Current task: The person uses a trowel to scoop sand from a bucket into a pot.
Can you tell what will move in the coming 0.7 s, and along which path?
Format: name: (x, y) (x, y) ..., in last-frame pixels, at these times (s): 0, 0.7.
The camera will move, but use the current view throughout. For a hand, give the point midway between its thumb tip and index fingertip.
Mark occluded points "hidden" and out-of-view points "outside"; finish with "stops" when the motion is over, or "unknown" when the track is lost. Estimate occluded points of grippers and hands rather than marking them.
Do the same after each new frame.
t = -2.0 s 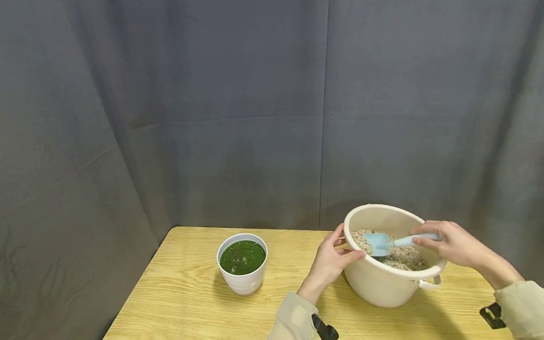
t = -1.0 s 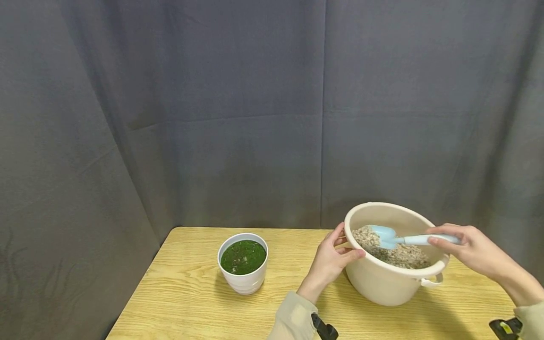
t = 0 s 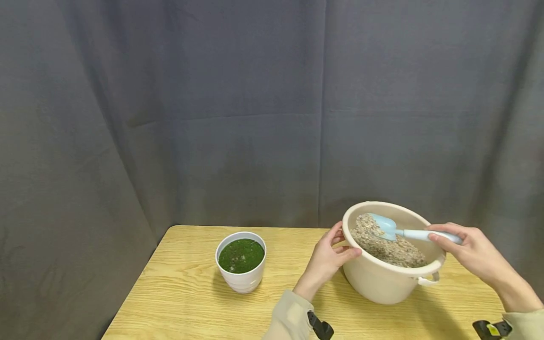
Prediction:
light blue trowel: (403, 232) (388, 221)
left hand: (349, 231) (321, 228)
right hand: (420, 231) (406, 220)

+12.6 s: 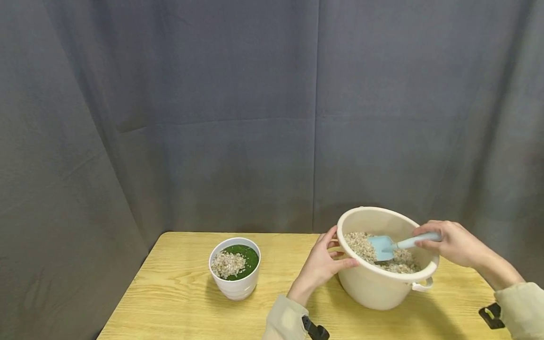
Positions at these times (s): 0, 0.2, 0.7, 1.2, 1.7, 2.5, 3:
light blue trowel: (398, 246) (398, 246) (385, 243) (386, 243) (396, 240) (397, 241) (392, 239)
left hand: (346, 237) (345, 237) (345, 238) (345, 237) (344, 237) (341, 237) (310, 237)

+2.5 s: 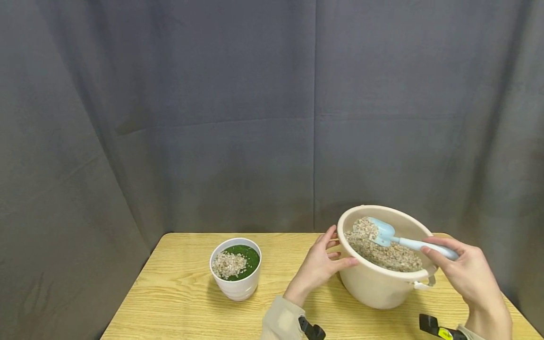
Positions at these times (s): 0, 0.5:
left hand: (342, 236) (311, 237)

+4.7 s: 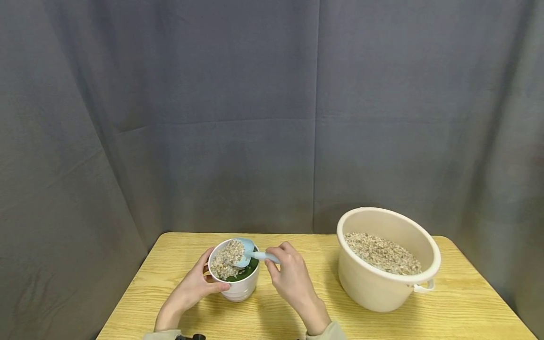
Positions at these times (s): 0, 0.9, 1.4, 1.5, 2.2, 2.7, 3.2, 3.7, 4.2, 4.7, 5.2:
light blue trowel: (252, 254) (255, 254) (258, 252) (259, 252) (261, 249) (261, 246) (262, 242) (262, 240) (264, 238) (268, 234) (275, 231)
right hand: (268, 252) (269, 252) (274, 250) (274, 251) (275, 249) (276, 247) (274, 244) (275, 242) (279, 241) (284, 238) (292, 236)

